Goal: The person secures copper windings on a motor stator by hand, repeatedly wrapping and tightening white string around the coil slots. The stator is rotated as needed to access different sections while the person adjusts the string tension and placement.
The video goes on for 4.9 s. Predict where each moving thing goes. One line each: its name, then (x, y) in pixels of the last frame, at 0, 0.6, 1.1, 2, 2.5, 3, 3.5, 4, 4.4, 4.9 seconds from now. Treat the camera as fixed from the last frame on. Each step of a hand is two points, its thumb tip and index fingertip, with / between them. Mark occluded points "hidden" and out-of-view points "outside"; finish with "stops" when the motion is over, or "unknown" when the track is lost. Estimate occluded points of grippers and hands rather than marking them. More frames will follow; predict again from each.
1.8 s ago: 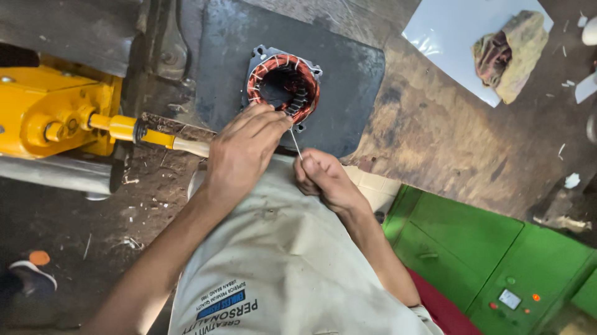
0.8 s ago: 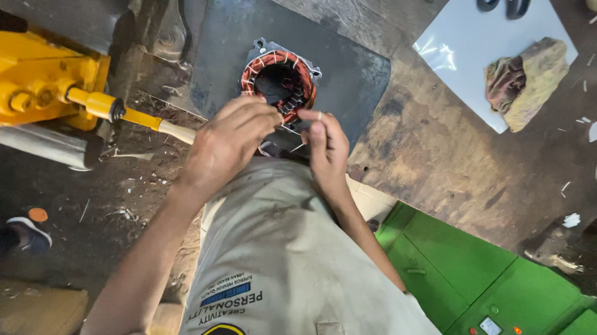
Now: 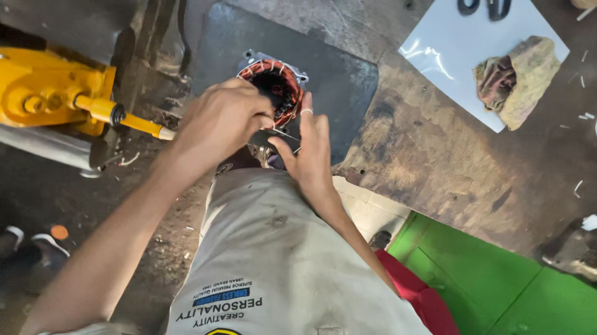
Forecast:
motor stator with copper windings: (271, 93) (260, 94) (260, 92) (260, 95) (258, 95) (257, 90) (249, 88) (244, 90) (244, 93) (241, 96)
length of white string: (285, 135) hidden hidden (284, 128) (268, 137) (271, 133) (279, 128) (338, 164) (365, 178) (406, 191)
left hand: (264, 120)/(265, 117) (361, 118)/(383, 62) (366, 128)/(390, 62) (255, 138)/(263, 114) (249, 135)/(262, 112) (242, 129)/(261, 109) (245, 134)/(252, 112) (228, 144)/(255, 119) (225, 149)/(255, 125) (226, 148)/(241, 124)
right hand: (272, 139)/(311, 95) (275, 140)/(287, 119) (276, 140)/(292, 114) (286, 137)/(291, 137) (270, 141)/(288, 150) (273, 137)/(293, 146) (274, 134)/(284, 136) (414, 197)/(414, 191) (466, 217)/(470, 214) (571, 230)/(566, 227)

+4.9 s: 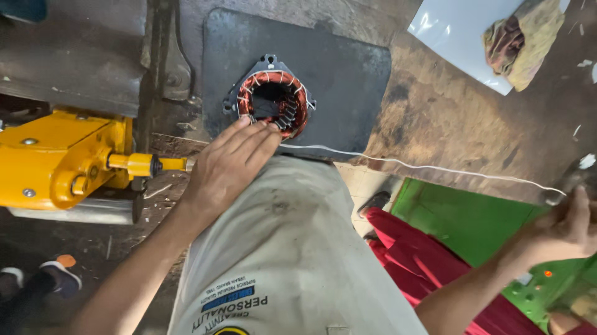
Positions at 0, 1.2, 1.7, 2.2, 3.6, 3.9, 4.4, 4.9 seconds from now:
motor stator with copper windings: (271, 101) (262, 104) (271, 109) (269, 108) (263, 94) (257, 89) stops
length of white string: (420, 167) (320, 142) (316, 145) (308, 133) (277, 120) (289, 102) (293, 150) (277, 142)
left hand: (261, 156)/(276, 131) (256, 152)/(267, 130) (266, 156)/(281, 131) (260, 150)/(257, 141) (251, 145)/(263, 126) (245, 134)/(255, 121) (253, 133)/(256, 120) (254, 133)/(244, 116)
right hand: (571, 192)/(568, 190) (309, 135)/(305, 128) (302, 142)/(293, 131) (299, 136)/(282, 122) (280, 121)/(272, 114) (290, 123)/(293, 108) (317, 206)/(325, 210) (280, 88)/(305, 45)

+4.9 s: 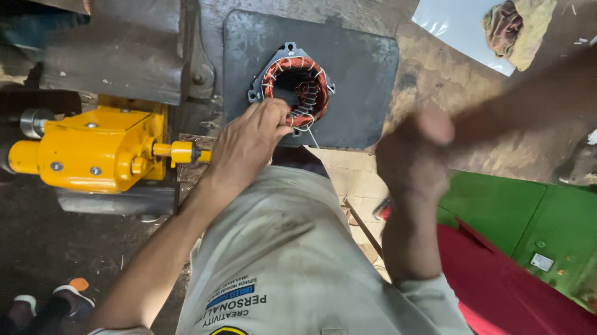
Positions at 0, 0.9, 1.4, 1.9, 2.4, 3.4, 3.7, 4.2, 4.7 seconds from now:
motor stator with copper windings: (293, 89) (295, 77) (302, 79) (300, 79) (307, 85) (299, 79) (294, 77) (294, 81) (299, 80)
length of white string: (312, 138) (309, 131) (320, 121) (317, 112) (320, 139) (308, 124) (303, 121) (382, 125) (400, 141)
left hand: (289, 130)/(281, 113) (285, 120)/(301, 94) (293, 125)/(304, 102) (279, 121)/(299, 106) (320, 61)/(327, 26) (290, 122)/(302, 103) (298, 121)/(303, 104) (296, 123)/(301, 114) (300, 124)/(304, 107)
right hand: (318, 82)/(343, 40) (315, 159)/(310, 163) (369, 120)/(348, 131) (317, 118)/(314, 90) (312, 124)/(311, 112) (310, 125)/(323, 131) (311, 121)/(314, 123) (473, 134)/(461, 137) (524, 144)/(525, 142)

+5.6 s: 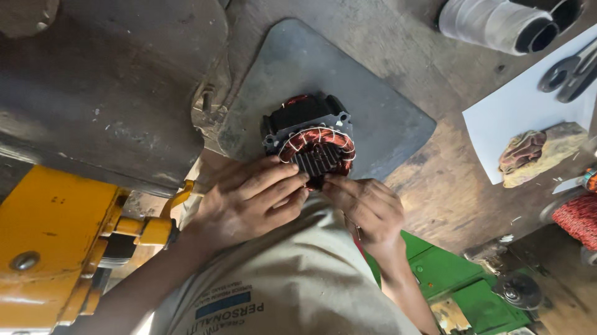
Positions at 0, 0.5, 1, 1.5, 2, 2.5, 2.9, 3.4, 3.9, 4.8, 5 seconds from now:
motor stator with copper windings: (310, 141) (316, 149) (318, 173) (320, 176) (322, 176) (321, 165) (322, 159) (324, 159) (328, 178) stops
length of white string: (355, 228) (334, 195) (353, 181) (306, 192) (316, 218) (321, 198) (320, 195) (324, 192) (325, 220) (333, 196) (330, 196)
left hand: (296, 201)/(301, 195) (293, 207)/(305, 200) (296, 214)/(308, 206) (300, 216)/(311, 209) (300, 214)/(311, 211) (295, 212)/(314, 205) (299, 209)/(314, 203) (298, 209)/(316, 199) (304, 212)/(322, 207) (316, 213)/(323, 203) (320, 209)/(325, 204)
right hand: (336, 199)/(330, 187) (333, 196)/(322, 182) (312, 215)/(323, 204) (336, 251)/(341, 248) (327, 212)/(331, 207) (329, 205)/(329, 195) (329, 202)/(330, 193) (326, 206)/(337, 195) (334, 241)/(321, 233) (326, 196)/(324, 190) (330, 193)/(325, 190)

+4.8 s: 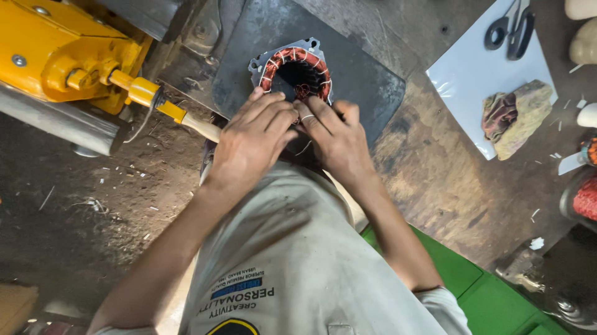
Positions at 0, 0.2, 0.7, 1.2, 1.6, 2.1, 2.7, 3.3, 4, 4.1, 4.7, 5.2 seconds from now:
motor stator with copper windings: (293, 81) (293, 88) (287, 76) (293, 78) (284, 81) (287, 91) (284, 93) (286, 98) (284, 91) (284, 89) (285, 95) (288, 90)
length of white string: (306, 119) (305, 124) (307, 126) (295, 128) (313, 125) (316, 135) (312, 124) (316, 139) (382, 169) (390, 167) (357, 128) (327, 117)
left hand: (292, 135)/(293, 113) (296, 135)/(295, 114) (281, 130)/(288, 100) (275, 127)/(291, 100) (284, 129)/(291, 104) (273, 131)/(286, 115) (276, 137)/(286, 114) (284, 138)/(286, 131) (273, 136)/(283, 128) (273, 136)/(283, 127) (282, 140)/(286, 134) (287, 129)/(282, 128)
right hand: (302, 126)/(295, 104) (306, 126)/(298, 110) (307, 127)/(304, 110) (295, 139)/(296, 147) (298, 133)/(304, 136) (291, 142)/(303, 130) (303, 131)/(302, 113) (356, 138)/(348, 131) (485, 206)/(490, 204) (509, 199)/(516, 195) (345, 120)/(347, 111) (311, 117)/(304, 97)

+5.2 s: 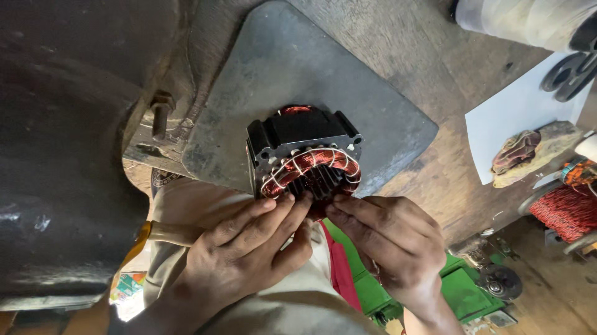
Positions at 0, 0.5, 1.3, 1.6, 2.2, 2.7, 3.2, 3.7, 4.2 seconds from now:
motor stator with copper windings: (305, 160) (309, 161) (301, 163) (306, 166) (303, 155) (338, 192) (334, 217) (341, 224) (343, 223)
length of white string: (375, 267) (378, 270) (376, 269) (378, 272) (392, 260) (402, 251) (367, 208) (300, 164) (318, 208)
left hand: (304, 230)/(296, 225) (302, 232)/(298, 229) (299, 246)/(293, 236) (300, 258)/(291, 244) (302, 230)/(305, 220) (316, 240)/(321, 236) (312, 245)/(338, 237) (318, 255)/(329, 249) (308, 255)/(326, 247)
right hand: (343, 233)/(338, 208) (344, 239)/(325, 212) (343, 229)/(342, 219) (328, 227)/(343, 221) (360, 237)/(327, 195) (412, 252)/(439, 253) (313, 228)/(330, 230) (309, 271)/(311, 263) (313, 222)/(299, 213)

